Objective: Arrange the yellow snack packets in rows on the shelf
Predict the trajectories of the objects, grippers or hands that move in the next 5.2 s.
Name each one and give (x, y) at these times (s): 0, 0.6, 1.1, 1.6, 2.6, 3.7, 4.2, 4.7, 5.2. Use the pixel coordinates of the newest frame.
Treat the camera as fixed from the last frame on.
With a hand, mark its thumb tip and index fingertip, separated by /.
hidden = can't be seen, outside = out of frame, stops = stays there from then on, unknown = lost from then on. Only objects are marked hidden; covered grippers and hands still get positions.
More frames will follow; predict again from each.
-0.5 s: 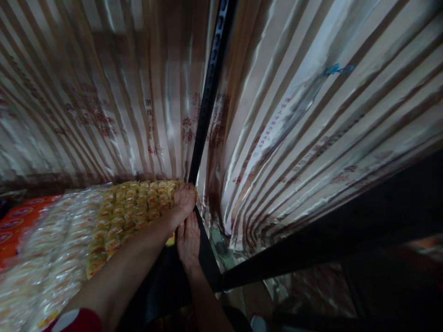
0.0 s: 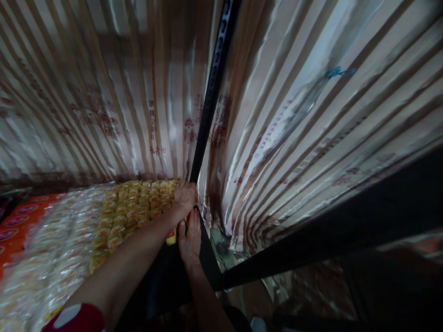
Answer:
yellow snack packet with red label: (116, 244) (116, 244) (116, 244) (121, 266) (180, 214) (196, 204) stops
left hand: (198, 188)/(196, 185) (187, 224)/(192, 216) (109, 297)/(112, 268) (108, 293)/(107, 266) (178, 210)/(176, 201) (194, 198)/(194, 196) (188, 221)/(192, 216) (110, 288)/(114, 263) (94, 291)/(101, 271)
right hand: (184, 222)/(191, 210) (186, 223)/(190, 211) (154, 248)/(151, 242) (123, 279)/(124, 265) (186, 229)/(190, 217) (183, 231)/(189, 219) (184, 233)/(188, 218) (146, 258)/(143, 250) (110, 276)/(110, 264)

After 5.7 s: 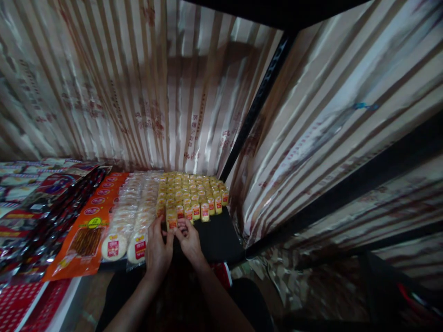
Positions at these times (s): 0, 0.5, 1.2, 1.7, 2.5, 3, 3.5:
yellow snack packet with red label: (172, 219) (201, 210) (225, 202) stops
left hand: (170, 229)/(162, 215) (202, 209)/(198, 203) (228, 200)/(229, 196) unknown
right hand: (175, 229)/(175, 224) (214, 220)/(219, 211) (214, 222)/(216, 210) (211, 220)/(216, 208) (210, 220)/(210, 212) (189, 226)/(193, 219) (193, 225)/(192, 220)

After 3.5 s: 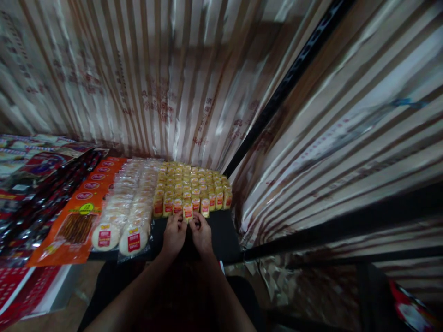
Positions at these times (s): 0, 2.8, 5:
left hand: (182, 220)/(184, 214) (230, 219)/(235, 207) (232, 224)/(230, 209)
right hand: (192, 220)/(191, 214) (221, 217)/(222, 207) (235, 180)/(225, 178)

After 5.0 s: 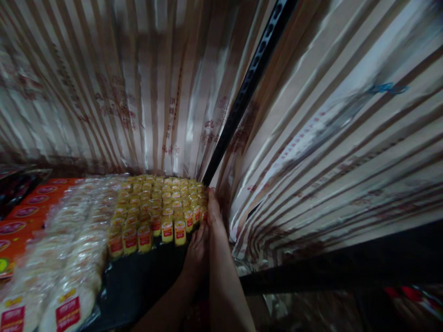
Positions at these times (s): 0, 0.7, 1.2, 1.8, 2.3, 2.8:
left hand: (213, 245)/(210, 225) (212, 244)/(211, 225) (212, 244)/(211, 225) (214, 245)/(212, 225) (211, 245)/(212, 228) (204, 254)/(208, 242)

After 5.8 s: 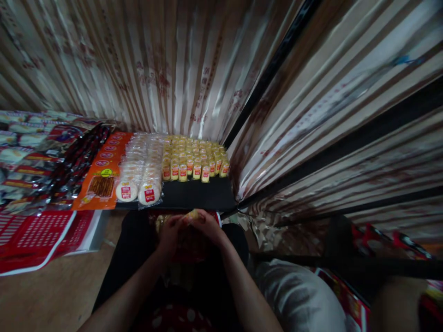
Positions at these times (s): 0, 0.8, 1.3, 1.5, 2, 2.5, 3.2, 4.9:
yellow snack packet with red label: (194, 216) (213, 190) (224, 177) (224, 173) (222, 169) (224, 171) (221, 168) (221, 168)
right hand: (191, 221)/(191, 213) (210, 197)/(213, 191) (222, 182)/(227, 177) (222, 178)/(228, 174) (221, 175)/(223, 173) (221, 174)/(222, 174) (224, 175)/(222, 175) (184, 221)/(181, 224)

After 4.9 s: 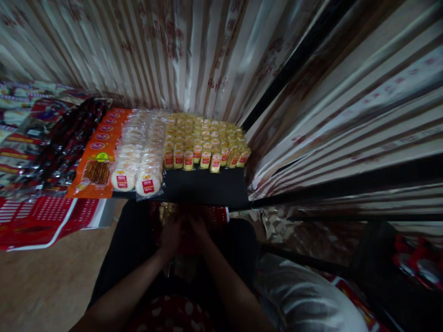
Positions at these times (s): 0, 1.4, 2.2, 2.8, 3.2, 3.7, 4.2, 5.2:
yellow snack packet with red label: hidden (191, 198) (211, 183) (232, 160) (228, 162) stops
left hand: (179, 226)/(185, 216) (185, 206)/(183, 205) (212, 181)/(212, 178) (231, 165)/(231, 157) (220, 173)/(224, 168) (217, 177)/(224, 169) (217, 178)/(225, 171) (187, 227)/(193, 227)
right hand: (188, 213)/(185, 214) (209, 194)/(202, 203) (214, 193)/(219, 181) (230, 173)/(238, 165) (227, 167)/(231, 167) (230, 166)/(235, 163) (229, 168)/(236, 157) (202, 219)/(201, 211)

